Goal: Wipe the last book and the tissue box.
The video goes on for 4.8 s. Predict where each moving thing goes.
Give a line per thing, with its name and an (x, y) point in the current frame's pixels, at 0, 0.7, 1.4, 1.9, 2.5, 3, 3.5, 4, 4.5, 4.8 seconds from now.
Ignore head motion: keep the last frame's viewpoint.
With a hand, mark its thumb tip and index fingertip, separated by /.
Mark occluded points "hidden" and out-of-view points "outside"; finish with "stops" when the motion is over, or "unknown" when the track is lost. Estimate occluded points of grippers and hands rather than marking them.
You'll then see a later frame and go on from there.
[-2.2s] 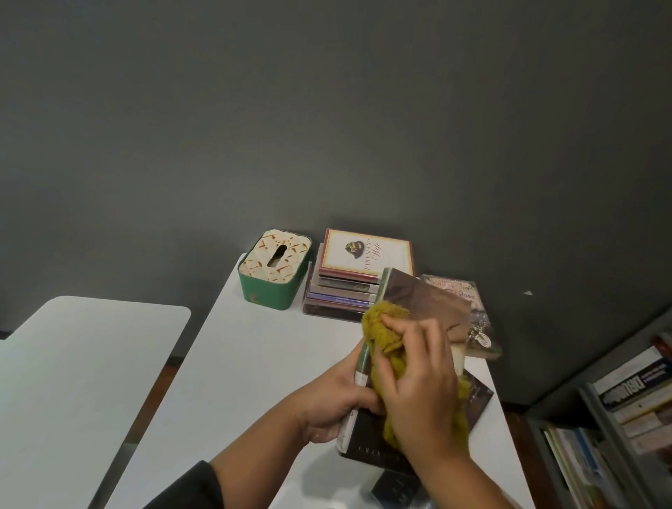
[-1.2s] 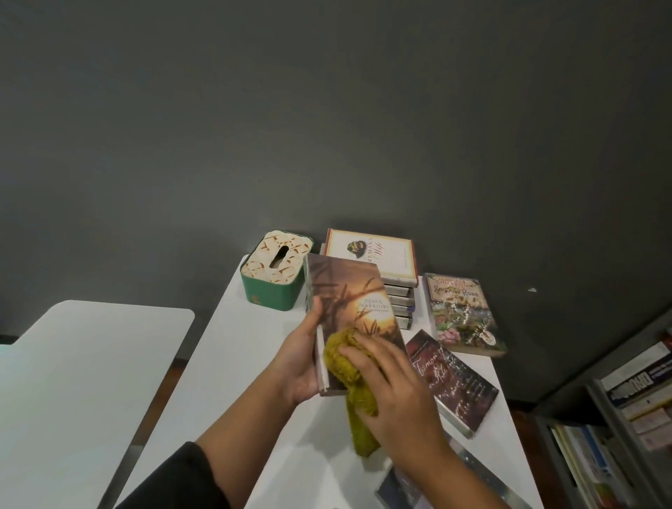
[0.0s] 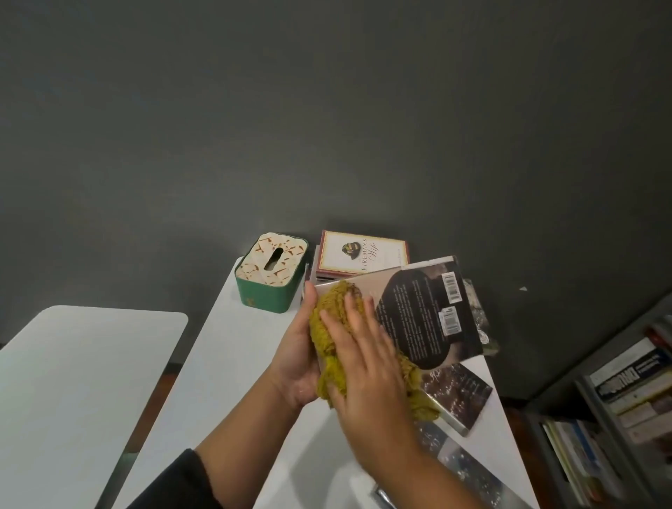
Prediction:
yellow-green cloth: (334, 341) (262, 365) (431, 351) (455, 380) (486, 372) (504, 374) (508, 371) (463, 331) (425, 303) (423, 303)
brown book with sunset cover: (401, 320) (332, 314) (358, 350) (396, 337) (434, 294) (467, 301) (468, 300) (420, 278) (369, 285) (369, 289)
pair of books with white Fireman's Wife cover on top: (363, 254) (363, 254) (363, 254) (363, 254) (363, 254) (366, 263) (367, 264) (360, 211) (355, 227) (369, 242)
left hand: (313, 283)/(372, 295) (252, 286)/(299, 292) (323, 340)/(354, 325) (345, 369)/(380, 337) (322, 279)/(308, 274) (333, 274)/(325, 291) (344, 278)/(342, 286) (317, 225)/(320, 228) (312, 233)/(314, 238) (327, 244)/(330, 250)
right hand: (322, 375)/(326, 302) (256, 384)/(254, 321) (458, 308)/(436, 309) (464, 338)/(435, 334) (482, 340)/(473, 330) (506, 348)/(501, 335) (511, 331)/(510, 334) (455, 298)/(453, 303) (410, 286)/(419, 273) (403, 284)/(419, 268)

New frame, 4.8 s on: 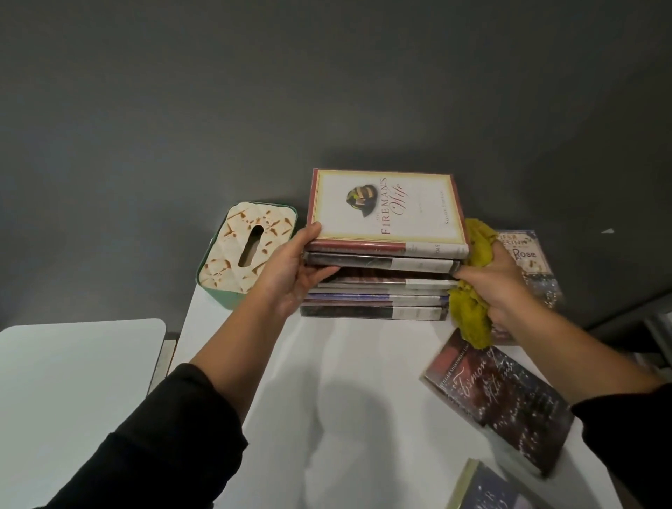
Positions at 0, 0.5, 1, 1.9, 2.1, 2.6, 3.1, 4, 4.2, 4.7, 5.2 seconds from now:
yellow-green cloth: (472, 292) (462, 288) (468, 294) (587, 415) outside outside outside outside outside outside outside
brown book with sunset cover: (391, 279) (386, 277) (371, 288) (371, 288) (371, 288) (371, 288) (371, 288) (371, 288) (371, 288) (371, 288) hidden
purple-grey Alistair MacLeod book: (491, 493) (491, 493) (491, 493) (491, 493) (491, 493) (491, 493) (489, 487) (498, 485) (493, 467) (502, 388) (431, 345)
pair of books with white Fireman's Wife cover on top: (386, 215) (382, 217) (383, 223) (388, 240) stops
left hand: (320, 226)/(327, 232) (318, 227)/(324, 235) (323, 233)/(328, 250) (389, 332)/(353, 285) (423, 373)/(390, 320) (491, 493)/(458, 428) outside outside outside outside/(512, 467) outside
right hand: (441, 266)/(464, 235) (439, 263)/(454, 240) (448, 269)/(464, 246) (577, 344)/(601, 320) outside outside outside outside outside outside outside

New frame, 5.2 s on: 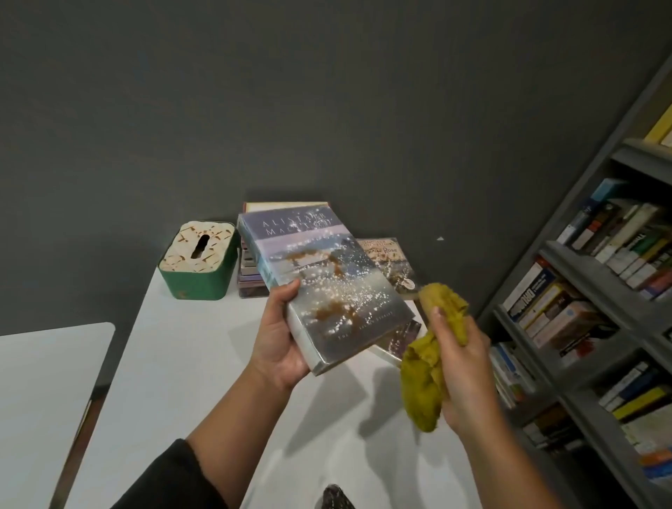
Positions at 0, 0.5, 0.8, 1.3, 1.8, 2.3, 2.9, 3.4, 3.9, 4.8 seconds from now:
yellow-green cloth: (428, 357) (319, 329) (331, 318) (305, 316) (278, 320) (297, 311) (323, 301) (325, 304) (329, 303) (292, 338)
purple-grey Alistair MacLeod book: (326, 285) (278, 264) (268, 267) (260, 270) (245, 275) (247, 283) (257, 277) (259, 272) (271, 272) (268, 271)
left hand: (312, 287)/(342, 266) (268, 257)/(297, 248) (255, 256)/(280, 250) (240, 265)/(266, 259) (224, 268)/(250, 262) (222, 278)/(254, 269) (238, 269)/(269, 256) (242, 262)/(270, 254) (255, 261)/(278, 255) (245, 263)/(287, 263)
right hand: (427, 301)/(433, 306) (301, 333)/(298, 293) (326, 301)/(320, 277) (299, 311)/(292, 288) (272, 302)/(278, 290) (286, 287)/(289, 274) (309, 284)/(313, 271) (311, 275)/(315, 263) (318, 266)/(323, 256) (274, 294)/(275, 275)

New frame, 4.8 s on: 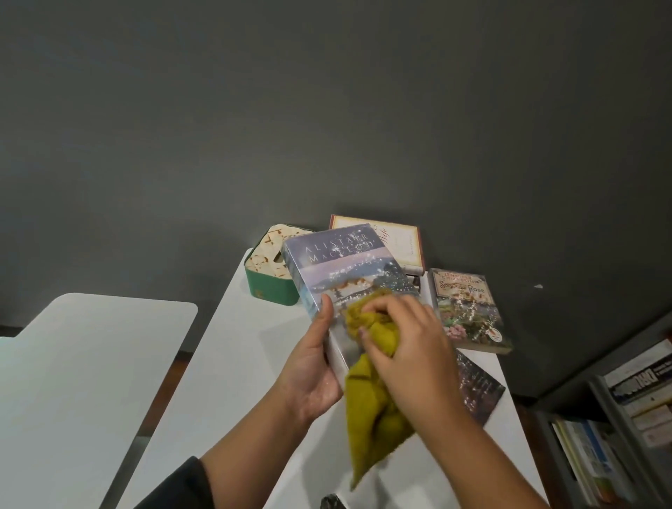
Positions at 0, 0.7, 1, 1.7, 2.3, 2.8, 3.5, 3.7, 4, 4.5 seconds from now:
yellow-green cloth: (372, 388) (412, 363) (385, 385) (428, 359) (426, 359) (432, 366) (408, 371) (407, 362) (410, 366) (411, 373)
purple-grey Alistair MacLeod book: (352, 299) (359, 313) (358, 322) (371, 325) (381, 326) (391, 335) (387, 333) (383, 330) (385, 343) (388, 347)
left hand: (336, 293)/(376, 298) (340, 300)/(370, 297) (379, 366)/(375, 321) (377, 373)/(387, 334) (385, 373)/(395, 330) (393, 384)/(402, 335) (383, 359)/(390, 329) (381, 367)/(387, 324) (382, 372)/(396, 333) (383, 379)/(396, 333)
right hand: (359, 332)/(364, 313) (407, 305)/(415, 293) (372, 340)/(381, 327) (417, 310)/(417, 294) (416, 304)/(418, 290) (419, 302)/(421, 288) (396, 329)/(403, 291) (405, 324)/(407, 276) (419, 308)/(433, 277) (402, 304)/(413, 284)

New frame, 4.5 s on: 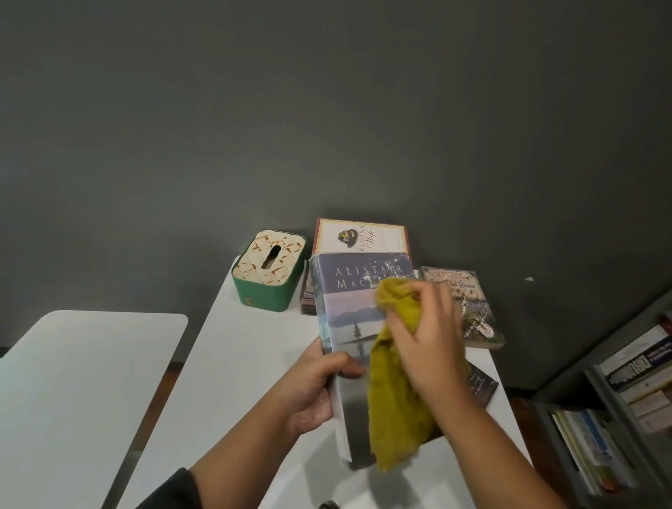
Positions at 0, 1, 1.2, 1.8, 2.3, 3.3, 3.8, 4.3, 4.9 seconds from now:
yellow-green cloth: (397, 376) (422, 355) (359, 320) (373, 318) (343, 361) (387, 349) (423, 391) (488, 324) (448, 305)
purple-grey Alistair MacLeod book: (373, 352) (408, 390) (410, 388) (398, 375) (369, 322) (336, 327) (368, 318) (395, 331) (394, 343)
left hand: (367, 384)/(381, 336) (390, 424)/(407, 367) (394, 406)/(405, 362) (380, 402)/(394, 348) (346, 297)/(374, 303) (300, 296)/(340, 300) (315, 298)/(306, 298) (334, 315)/(351, 303) (351, 330)/(357, 311)
right hand: (385, 307)/(396, 286) (417, 280)/(436, 269) (343, 323)/(353, 300) (359, 313)/(375, 290) (326, 389)/(340, 343) (353, 394)/(377, 330) (408, 342)/(429, 305) (477, 291)/(498, 273) (435, 294)/(448, 256)

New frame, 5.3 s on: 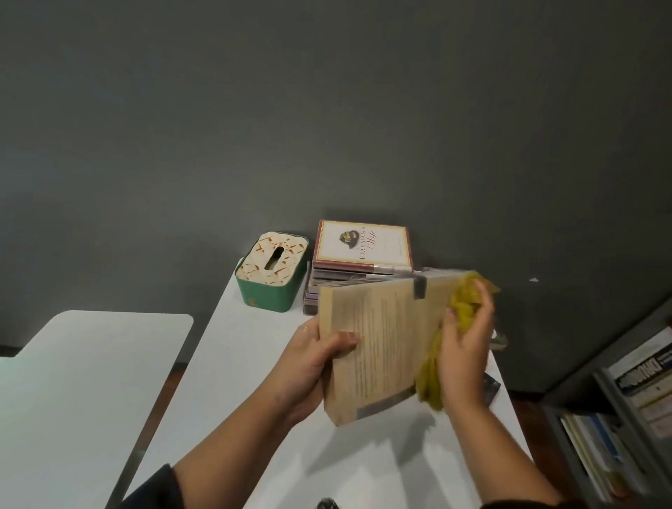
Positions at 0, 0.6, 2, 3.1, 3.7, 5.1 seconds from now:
yellow-green cloth: (452, 331) (455, 408) (545, 367) (442, 273) (430, 263) (418, 285)
purple-grey Alistair MacLeod book: (391, 344) (407, 359) (501, 292) (385, 241) (363, 262) (363, 262)
pair of books with white Fireman's Wife cover on top: (362, 247) (362, 247) (373, 247) (347, 186) (349, 207) (361, 230)
left hand: (363, 342)/(367, 317) (345, 372)/(385, 329) (338, 266)/(328, 281) (297, 209)/(304, 211) (301, 224)/(305, 227) (318, 279)/(312, 264)
right hand: (450, 303)/(477, 274) (455, 335)/(420, 341) (573, 316)/(558, 316) (425, 245)/(428, 241) (410, 246)/(433, 221) (403, 282)/(420, 245)

